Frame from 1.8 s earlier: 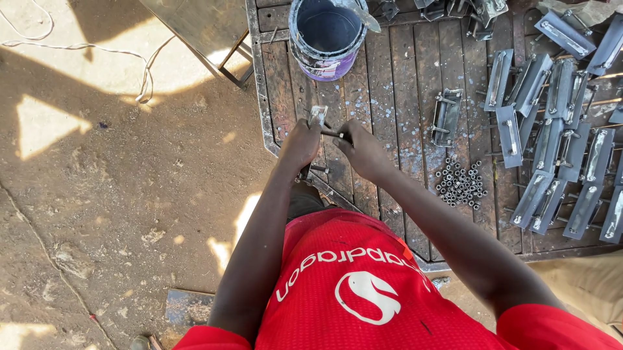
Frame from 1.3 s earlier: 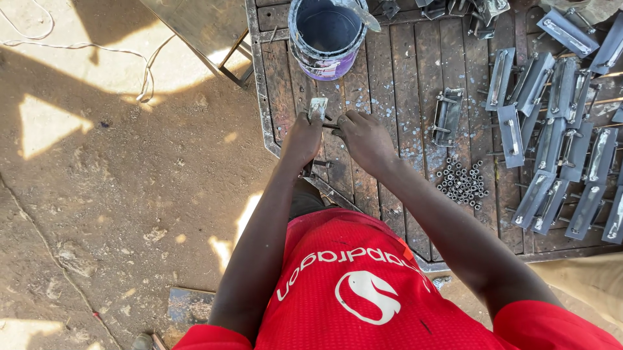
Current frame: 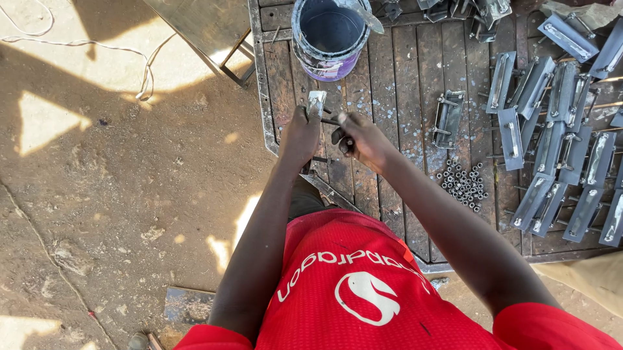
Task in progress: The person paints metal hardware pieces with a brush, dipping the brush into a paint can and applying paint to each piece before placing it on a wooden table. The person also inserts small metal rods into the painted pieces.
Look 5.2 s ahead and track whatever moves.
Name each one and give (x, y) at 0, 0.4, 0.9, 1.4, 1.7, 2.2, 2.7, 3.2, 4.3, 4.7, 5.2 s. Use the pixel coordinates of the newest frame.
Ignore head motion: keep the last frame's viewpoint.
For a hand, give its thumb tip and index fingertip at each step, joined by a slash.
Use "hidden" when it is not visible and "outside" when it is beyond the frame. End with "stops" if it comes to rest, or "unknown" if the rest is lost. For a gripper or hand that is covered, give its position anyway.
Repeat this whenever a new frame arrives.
metal angle bracket: (313, 126) (315, 128) (295, 125) (295, 118) (294, 119) (294, 118) (295, 118) (300, 117) (304, 117) stops
handful of metal nuts: (346, 143) (349, 143) (334, 143) hidden hidden hidden (347, 135) hidden (345, 141) (359, 158) (449, 170)
left hand: (319, 114)/(315, 117) (323, 112)/(310, 111) (286, 108)/(282, 116) (290, 100)/(282, 106) (290, 103)/(280, 106) (288, 101)/(278, 104) (292, 100)/(278, 102) (294, 99)/(289, 101) (299, 101)/(290, 101) (298, 98)/(299, 106) (295, 101)/(302, 105)
right hand: (342, 117)/(342, 118) (343, 117)/(342, 122) (327, 146)/(323, 137) (334, 150)/(334, 150) (330, 146)/(330, 134) (330, 145)/(329, 139) (336, 138)/(339, 136) (330, 140)/(332, 141) (334, 144)/(336, 136) (360, 147)/(355, 149) (436, 165)/(442, 163)

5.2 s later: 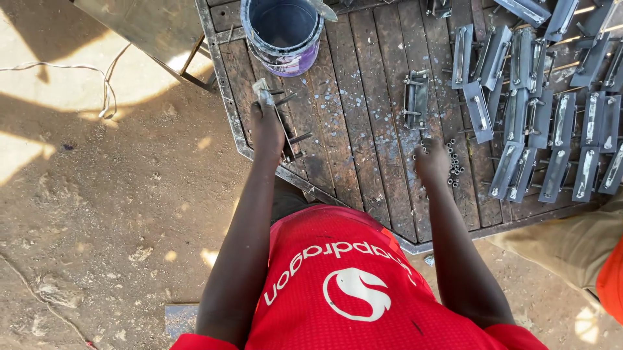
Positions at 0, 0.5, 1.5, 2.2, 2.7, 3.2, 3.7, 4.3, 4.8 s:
metal angle bracket: (276, 120) (270, 122) (267, 119) (271, 125) (267, 128) (269, 126) (273, 125) (275, 127) (278, 128)
left hand: (262, 103)/(269, 106) (245, 110)/(248, 108) (243, 104)/(237, 105) (245, 111)/(243, 107) (243, 112)/(262, 110) (246, 108)/(264, 104) (247, 110)/(255, 104) (251, 111)/(253, 106) (258, 110)/(272, 109)
right hand: (411, 149)/(418, 146) (307, 154)/(304, 145) (301, 146)/(298, 141) (303, 144)/(303, 142) (305, 164)/(295, 160) (299, 148)/(298, 158) (303, 157)/(300, 150) (310, 166)/(307, 159) (352, 149)/(351, 153)

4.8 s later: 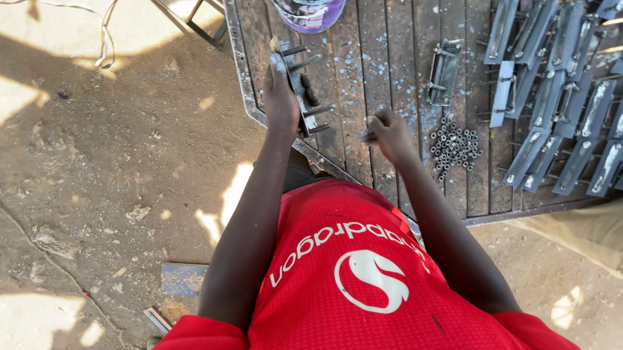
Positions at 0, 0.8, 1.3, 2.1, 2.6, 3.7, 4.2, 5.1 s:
metal angle bracket: (296, 87) (319, 99) (332, 106) (321, 89) (299, 104) (311, 96) (307, 93) (316, 84)
metal U-bolt rod: hidden (328, 109) (340, 123) (352, 96) (355, 94) (310, 83) stops
metal U-bolt rod: hidden hidden hidden (304, 77) (292, 103) (323, 107) (354, 79) (356, 66)
left hand: (275, 65)/(291, 65) (324, 87)/(316, 90) (331, 98)/(322, 97) (312, 81)/(306, 75) (289, 96)/(282, 95) (297, 98)/(301, 101) (299, 90)/(302, 96) (296, 66)/(299, 73)
right hand: (372, 119)/(370, 124) (327, 106)/(328, 100) (338, 106)/(341, 105) (362, 86)/(351, 100) (350, 79)/(348, 82) (332, 118)/(332, 93) (334, 81)/(351, 62) (333, 92)/(327, 71)

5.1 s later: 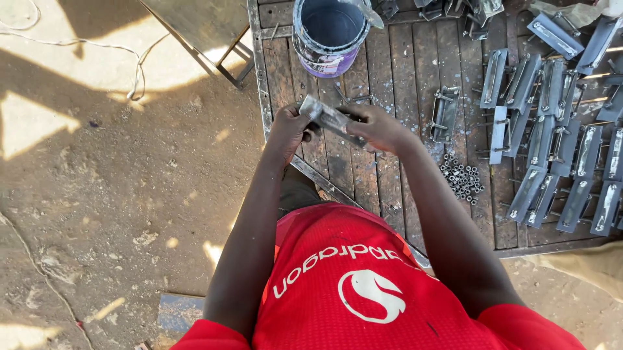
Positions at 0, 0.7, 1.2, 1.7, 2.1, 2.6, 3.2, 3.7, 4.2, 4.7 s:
metal angle bracket: (332, 121) (306, 69) (274, 9) outside outside outside outside outside outside outside
paintbrush: (365, 9) outside outside outside outside outside outside outside outside outside
left hand: (316, 105)/(317, 111) (280, 81)/(288, 88) (243, 22)/(250, 27) outside outside outside outside outside outside outside/(278, 10)
right hand: (347, 128)/(342, 110) (372, 16)/(390, 17) outside outside (323, 12)/(329, 15) (321, 6)/(324, 7) (328, 0)/(329, 6) (316, 19)/(317, 18) (383, 27)/(378, 36) (412, 10)/(398, 21)

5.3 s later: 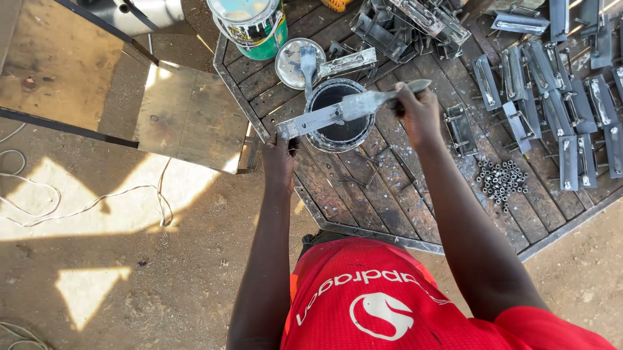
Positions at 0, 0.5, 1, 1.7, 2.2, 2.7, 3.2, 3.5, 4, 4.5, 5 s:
metal angle bracket: (313, 121) (308, 120) (313, 118) (323, 122) (315, 119) (315, 118) (315, 120) (309, 120) (313, 119) (316, 116) (336, 121)
paintbrush: (382, 97) (390, 92) (372, 101) (374, 95) (393, 92) (376, 93) (391, 80) (387, 94) (402, 98) (413, 86) (368, 96)
left hand: (283, 130)/(292, 130) (272, 134)/(283, 130) (279, 130)/(290, 130) (292, 129)/(301, 130) (282, 130)/(291, 129) (283, 130)/(290, 126) (284, 133)/(292, 127) (277, 130)/(281, 125) (279, 129)/(283, 128) (289, 134)/(293, 134) (306, 135)/(313, 130)
right hand: (399, 84)/(397, 96) (408, 79)/(405, 89) (379, 94)/(379, 88) (381, 81)/(379, 86) (402, 82)/(398, 85) (381, 90)/(382, 88) (405, 64)/(395, 83) (394, 87)/(394, 89) (410, 89)/(410, 89) (419, 75)/(417, 89) (373, 79)/(375, 90)

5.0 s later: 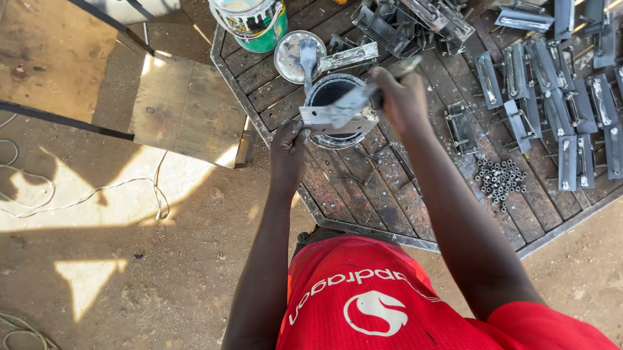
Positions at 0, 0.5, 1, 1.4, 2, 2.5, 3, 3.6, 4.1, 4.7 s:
metal angle bracket: (337, 118) (345, 130) (326, 117) (326, 119) (325, 119) (346, 135) (325, 125) (320, 123) (336, 130) (316, 121)
paintbrush: (370, 92) (336, 80) (408, 93) (412, 91) (408, 102) (348, 85) (416, 109) (435, 104) (362, 96) (414, 112)
left hand: (306, 132)/(313, 127) (322, 140)/(330, 133) (296, 128)/(299, 120) (291, 128)/(293, 120) (291, 127)/(294, 119) (319, 140)/(328, 138) (295, 133)/(297, 123) (283, 135)/(284, 124) (305, 137)/(309, 131) (283, 130)/(285, 118)
right hand: (375, 75)/(377, 86) (334, 67)/(344, 96) (418, 79)/(412, 86) (425, 77)/(422, 85) (406, 90)/(406, 102) (345, 77)/(353, 99) (415, 100)/(414, 114) (446, 93)/(442, 101) (360, 90)/(359, 96) (411, 105)/(413, 109)

